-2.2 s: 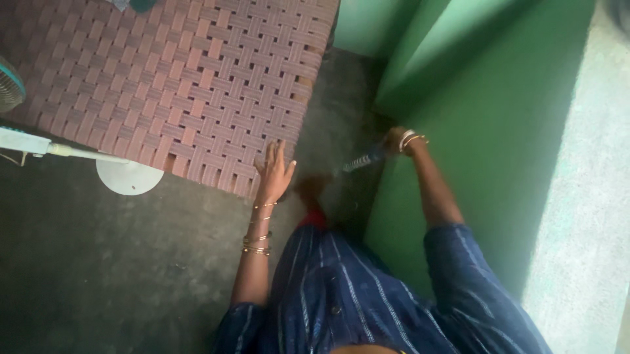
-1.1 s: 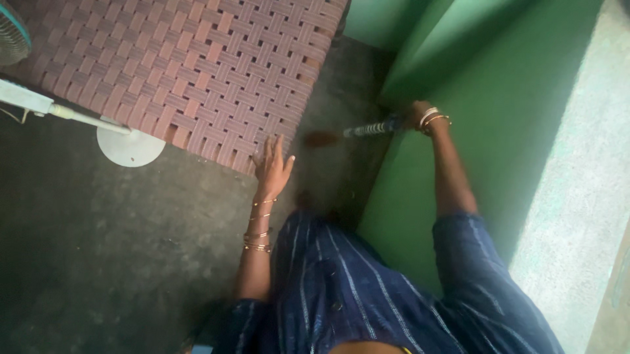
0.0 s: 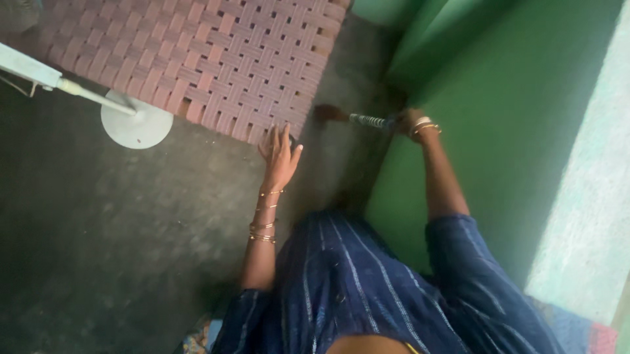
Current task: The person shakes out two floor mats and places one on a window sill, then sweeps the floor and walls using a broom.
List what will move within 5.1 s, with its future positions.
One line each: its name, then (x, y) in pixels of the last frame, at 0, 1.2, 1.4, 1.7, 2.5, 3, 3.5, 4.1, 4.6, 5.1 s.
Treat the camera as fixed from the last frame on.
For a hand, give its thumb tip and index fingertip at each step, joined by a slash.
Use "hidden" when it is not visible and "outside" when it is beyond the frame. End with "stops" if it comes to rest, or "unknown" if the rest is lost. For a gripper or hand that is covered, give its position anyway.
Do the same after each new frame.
grass broom with blue-and-white striped handle: (353, 118) (338, 107) (353, 121) (375, 119) (376, 90) (393, 27) (397, 55) (400, 60) (392, 59) (386, 57)
left hand: (300, 147)/(285, 124) (306, 136)/(294, 112) (314, 124)/(302, 99) (326, 112)/(314, 86) (350, 40)/(349, 10) (369, 14)/outside outside (466, 12)/(494, 1) (453, 11)/(481, 14) (431, 11)/(458, 16)
right hand: (396, 129)/(398, 125) (364, 147)/(364, 130) (370, 150)/(368, 142) (370, 147)/(373, 151) (376, 116)/(374, 121) (376, 56)/(375, 62) (390, 69)/(390, 77) (394, 59)/(396, 71) (364, 78)/(366, 84) (377, 67)/(376, 73)

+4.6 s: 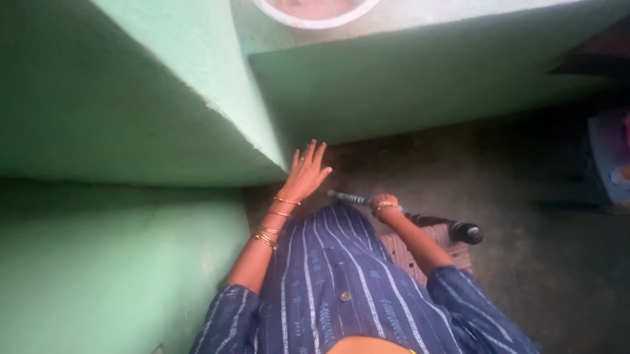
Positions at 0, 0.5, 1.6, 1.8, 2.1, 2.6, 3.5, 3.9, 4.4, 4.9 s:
grass broom with blue-and-white striped handle: (336, 195) (331, 201) (394, 191) (386, 175) (390, 182) (405, 182) (391, 170) (368, 150) (394, 177) (362, 143)
left hand: (330, 168)/(321, 142) (330, 187)/(324, 161) (372, 199)/(375, 187) (364, 186)/(370, 175) (376, 167)/(372, 168) (395, 174)/(407, 160) (331, 179)/(299, 172) (330, 182)/(299, 173) (327, 189)/(296, 181) (335, 186)/(306, 174)
right hand: (374, 210)/(373, 206) (346, 204)/(350, 202) (483, 157)/(482, 150) (434, 155)/(423, 134) (367, 191)/(340, 167) (399, 197)/(383, 158) (387, 178)/(390, 154) (363, 158)/(367, 134) (389, 186)/(389, 163) (354, 149)/(360, 124)

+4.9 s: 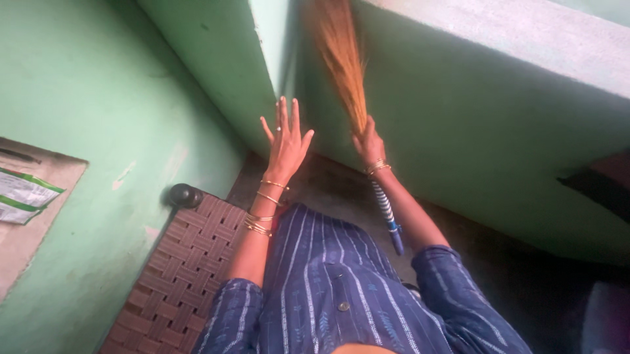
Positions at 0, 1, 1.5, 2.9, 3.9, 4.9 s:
grass broom with blue-and-white striped handle: (363, 135) (367, 158) (366, 192) (382, 166) (415, 175) (393, 169)
left hand: (313, 131)/(292, 99) (309, 143)/(292, 111) (308, 143)/(290, 114) (403, 173)/(377, 170) (405, 191)/(383, 186) (393, 208)/(370, 204)
right hand: (355, 137)/(370, 116) (360, 163)/(374, 145) (360, 197)/(371, 182) (362, 165)/(365, 165) (474, 224)/(465, 198) (431, 204)/(425, 185)

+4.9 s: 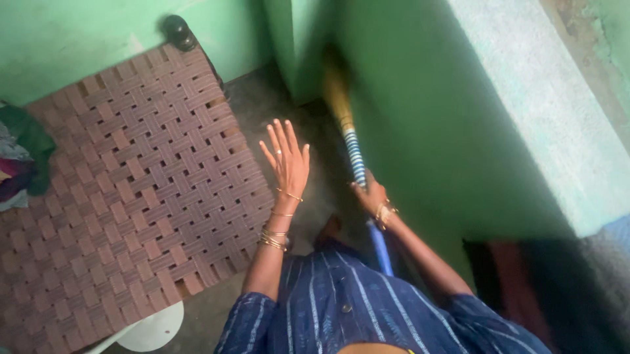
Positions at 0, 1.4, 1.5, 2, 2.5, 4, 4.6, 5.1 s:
grass broom with blue-and-white striped handle: (348, 133) (312, 137) (306, 147) (301, 182) (310, 163) (322, 146) (325, 133) (326, 131)
left hand: (308, 147)/(287, 122) (292, 236)/(272, 206) (296, 241)/(273, 213) (297, 201)/(288, 182) (299, 234)/(300, 194) (283, 210)/(271, 181) (284, 193)/(270, 166) (293, 182)/(278, 158)
right hand: (354, 184)/(365, 168) (316, 165)/(313, 167) (321, 158)/(316, 158) (303, 168)/(293, 170) (311, 216)/(314, 196) (321, 205)/(332, 181) (325, 172)/(335, 160) (324, 160)/(331, 151)

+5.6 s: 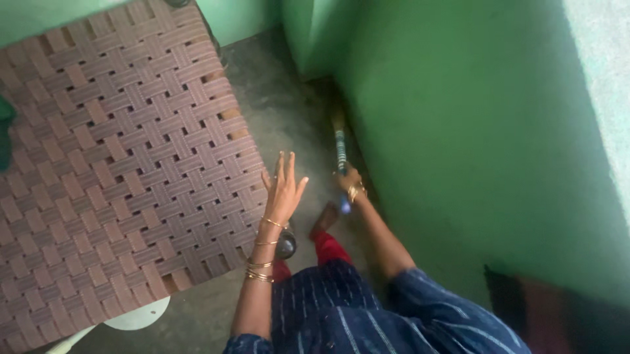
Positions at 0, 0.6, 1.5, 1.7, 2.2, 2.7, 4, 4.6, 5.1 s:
grass broom with blue-and-white striped handle: (340, 135) (339, 168) (333, 217) (313, 186) (317, 221) (294, 161) (338, 142) (349, 130) (340, 127)
left hand: (306, 180)/(289, 154) (295, 197)/(283, 170) (276, 223)/(262, 194) (272, 222)/(258, 195) (274, 227)/(263, 199) (283, 217)/(272, 191) (302, 178)/(290, 152) (319, 129)/(313, 93) (333, 55)/(348, 13)
right hand: (332, 172)/(343, 160) (334, 200)/(338, 199) (331, 249)/(333, 245) (316, 236)/(325, 221) (314, 248)/(321, 247) (305, 208)/(311, 196) (333, 176)/(337, 171) (344, 164)/(347, 162) (328, 159)/(331, 161)

